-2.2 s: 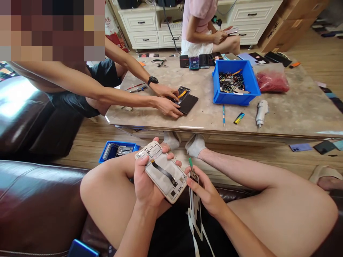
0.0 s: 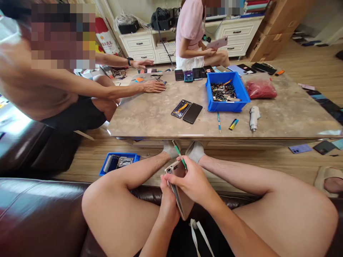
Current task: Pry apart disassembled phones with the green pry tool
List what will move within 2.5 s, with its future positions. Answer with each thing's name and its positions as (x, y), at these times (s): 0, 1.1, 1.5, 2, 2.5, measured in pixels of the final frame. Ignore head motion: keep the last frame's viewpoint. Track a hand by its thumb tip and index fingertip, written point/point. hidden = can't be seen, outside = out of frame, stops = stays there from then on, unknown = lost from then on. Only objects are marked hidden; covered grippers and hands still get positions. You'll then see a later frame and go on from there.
green pry tool: (181, 156) (187, 171) (203, 166) (194, 165) (196, 171)
gold phone back cover: (181, 191) (181, 201) (183, 203) (183, 197) (172, 169)
right hand: (166, 174)/(176, 163) (176, 179)/(177, 166) (184, 174)/(183, 178) (178, 172)/(181, 175) (181, 179)/(181, 185)

